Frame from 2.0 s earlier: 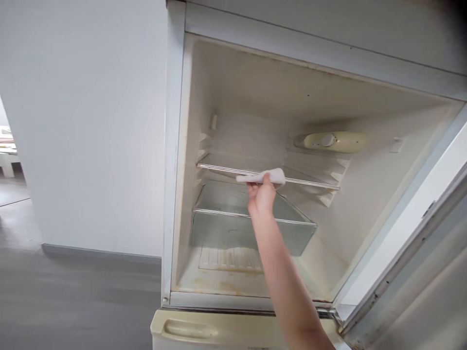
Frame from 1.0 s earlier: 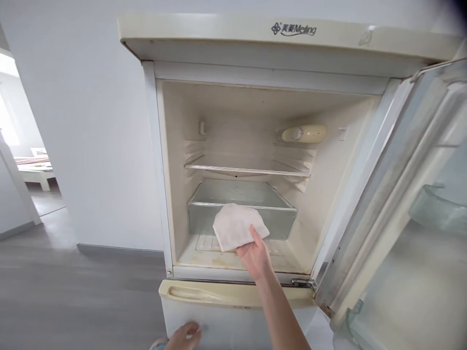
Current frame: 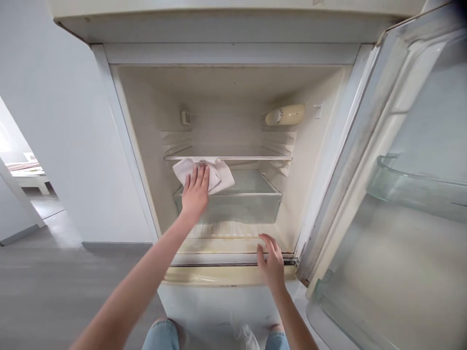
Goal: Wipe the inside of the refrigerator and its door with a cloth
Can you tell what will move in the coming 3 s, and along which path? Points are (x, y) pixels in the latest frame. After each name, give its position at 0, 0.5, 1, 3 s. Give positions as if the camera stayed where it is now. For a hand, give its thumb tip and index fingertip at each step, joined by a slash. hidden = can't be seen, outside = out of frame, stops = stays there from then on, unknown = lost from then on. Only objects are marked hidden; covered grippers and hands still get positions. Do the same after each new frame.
white cleaning cloth: (204, 175) (194, 172) (212, 192) (178, 170)
left hand: (203, 190)/(206, 171) (207, 176)/(204, 171) (210, 180)/(210, 189) (195, 176)/(194, 168)

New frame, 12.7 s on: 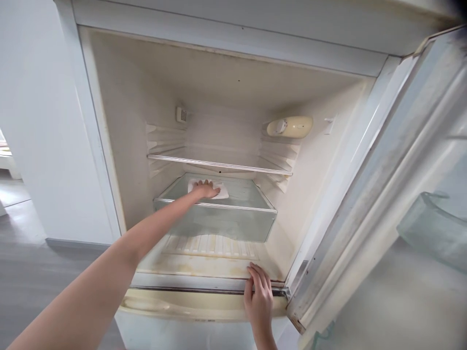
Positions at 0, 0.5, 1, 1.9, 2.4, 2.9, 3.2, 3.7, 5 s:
white cleaning cloth: (209, 190) (202, 182) (199, 180) (231, 183) (246, 185) (245, 188) (245, 190) hidden hidden
left hand: (221, 189)/(213, 183) (209, 181)/(203, 177) (207, 179)/(198, 176) (241, 183)/(232, 177) (259, 187)/(249, 181) unknown

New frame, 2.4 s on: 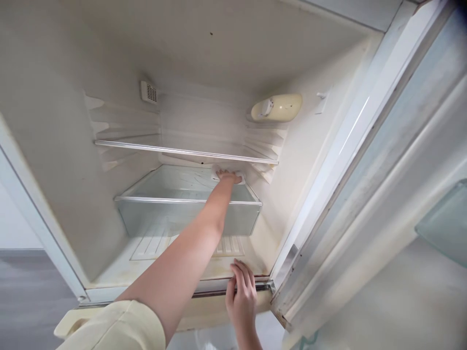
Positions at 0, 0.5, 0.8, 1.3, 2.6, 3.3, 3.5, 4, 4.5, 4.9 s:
white cleaning cloth: (229, 177) (229, 180) (228, 182) hidden hidden (210, 183) (219, 183) (227, 185) (233, 188) (235, 192)

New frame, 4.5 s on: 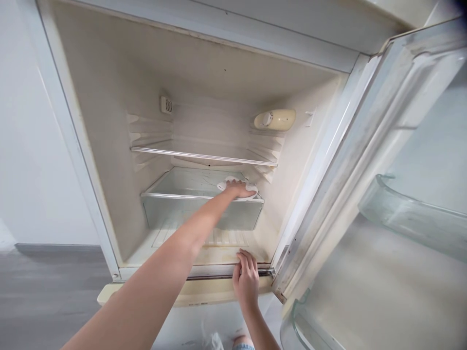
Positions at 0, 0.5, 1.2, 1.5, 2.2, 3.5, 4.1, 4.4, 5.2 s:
white cleaning cloth: (239, 188) (240, 190) (197, 191) (165, 189) (162, 188) (213, 175) (241, 185) (245, 190) (195, 191)
left hand: (258, 192)/(246, 184) (262, 202)/(257, 193) (211, 205)/(213, 193) (185, 200)/(183, 188) (182, 197)/(177, 187) (230, 179)/(225, 177) (257, 189)/(251, 187) (260, 199)/(257, 197) (199, 206)/(210, 197)

